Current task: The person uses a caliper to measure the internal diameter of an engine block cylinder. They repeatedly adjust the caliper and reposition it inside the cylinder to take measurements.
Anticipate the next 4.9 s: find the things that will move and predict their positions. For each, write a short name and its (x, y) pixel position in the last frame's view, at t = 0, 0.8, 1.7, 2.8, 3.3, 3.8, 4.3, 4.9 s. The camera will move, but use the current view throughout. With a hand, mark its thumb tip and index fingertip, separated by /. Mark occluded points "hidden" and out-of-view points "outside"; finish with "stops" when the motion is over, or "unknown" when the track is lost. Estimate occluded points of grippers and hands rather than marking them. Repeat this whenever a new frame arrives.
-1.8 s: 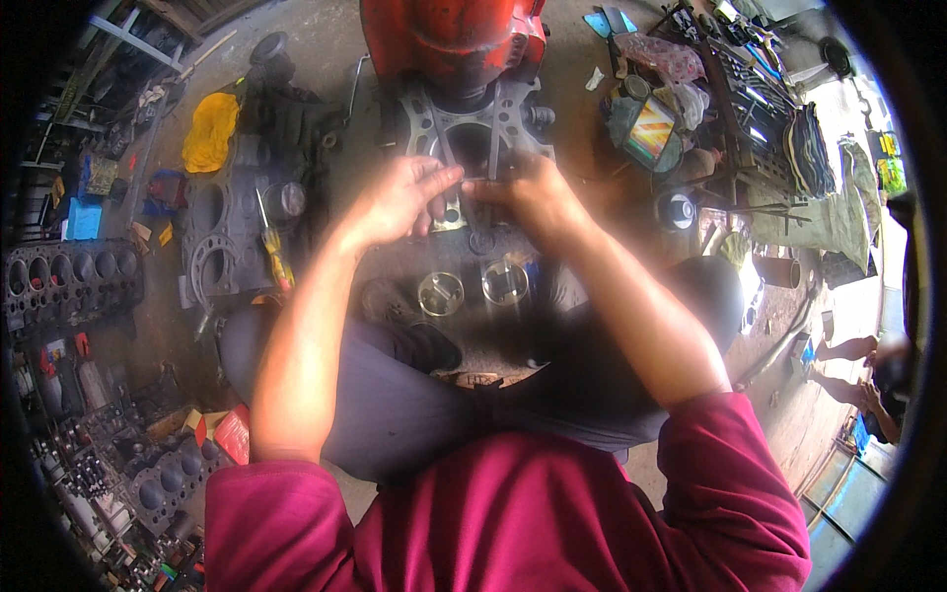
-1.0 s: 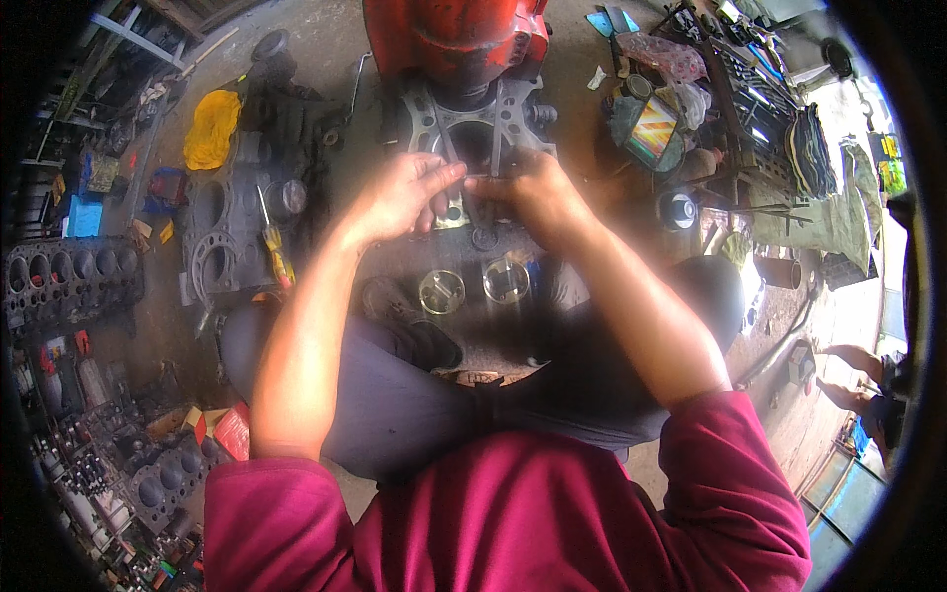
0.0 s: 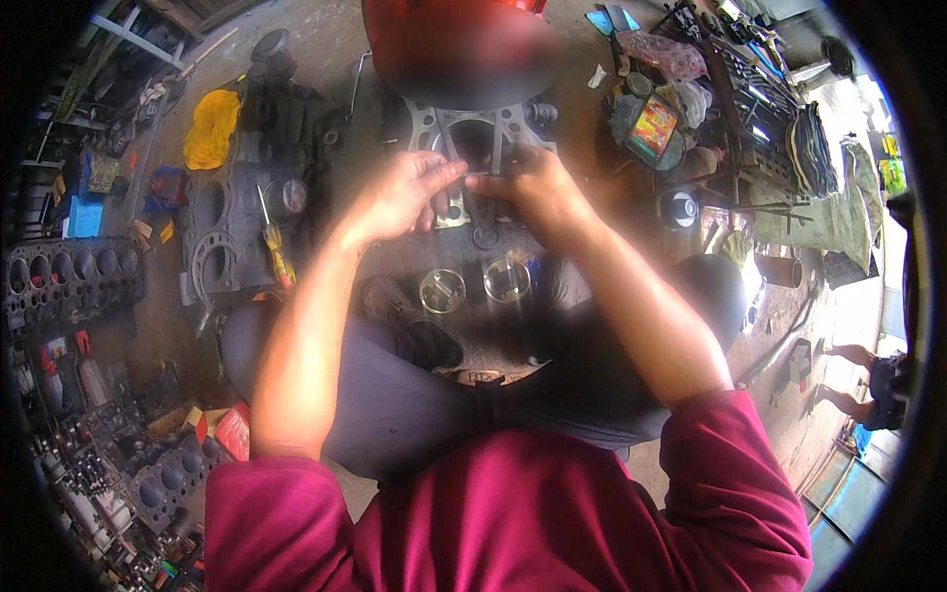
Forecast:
metal spring caliper: (475, 170) (468, 241) (464, 245) (474, 170) stops
left hand: (459, 170)/(450, 192) (324, 93)/(354, 104) (288, 84)/(317, 86) (462, 168)/(450, 193) stops
right hand: (469, 186)/(485, 168) (484, 268)/(472, 231) (479, 287)/(479, 249) (468, 185)/(482, 173) stops

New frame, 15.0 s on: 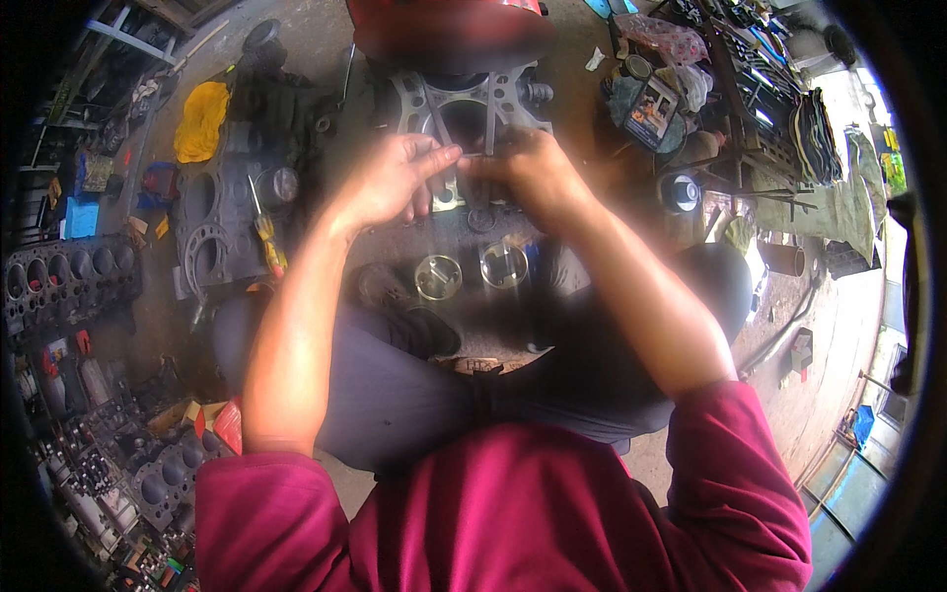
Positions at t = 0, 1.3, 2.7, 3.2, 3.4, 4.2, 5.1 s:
metal spring caliper: (469, 151) (469, 152) (469, 152) (468, 150) (468, 152) (468, 151) (477, 217)
left hand: (453, 153)/(445, 176) (454, 153)/(446, 175) (454, 152)/(444, 176) (453, 151)/(444, 176) (453, 153)/(444, 177) (454, 153)/(444, 176) (543, 512)/(558, 446)
right hand: (463, 159)/(475, 159) (463, 169)/(478, 152) (462, 170)/(480, 154) (461, 158)/(472, 153) (463, 160)/(475, 158) (460, 156)/(472, 156) (479, 261)/(491, 223)

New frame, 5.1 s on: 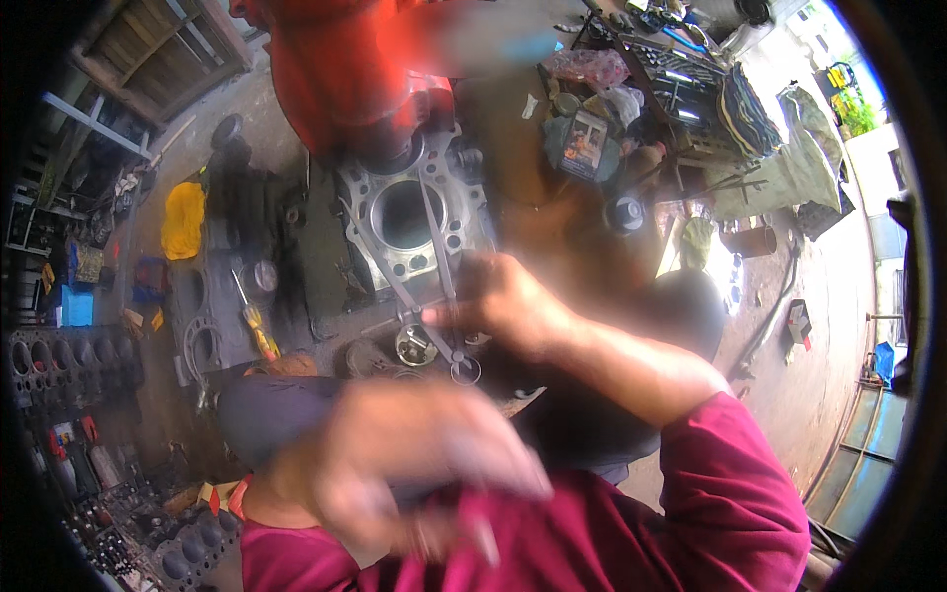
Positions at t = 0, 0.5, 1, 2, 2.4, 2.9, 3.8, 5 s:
metal spring caliper: (423, 284) (442, 295) (451, 303) (442, 315) (442, 321) (433, 313) (458, 322) (504, 341)
left hand: (481, 512)/(493, 459) outside outside outside outside outside outside (197, 346)/(179, 334)
right hand: (428, 321)/(439, 287) (450, 332)/(457, 291) (449, 330)/(457, 295) (447, 347)/(450, 306) (443, 351)/(449, 314) (443, 351)/(449, 311) (465, 358)/(472, 317) (500, 375)/(507, 340)

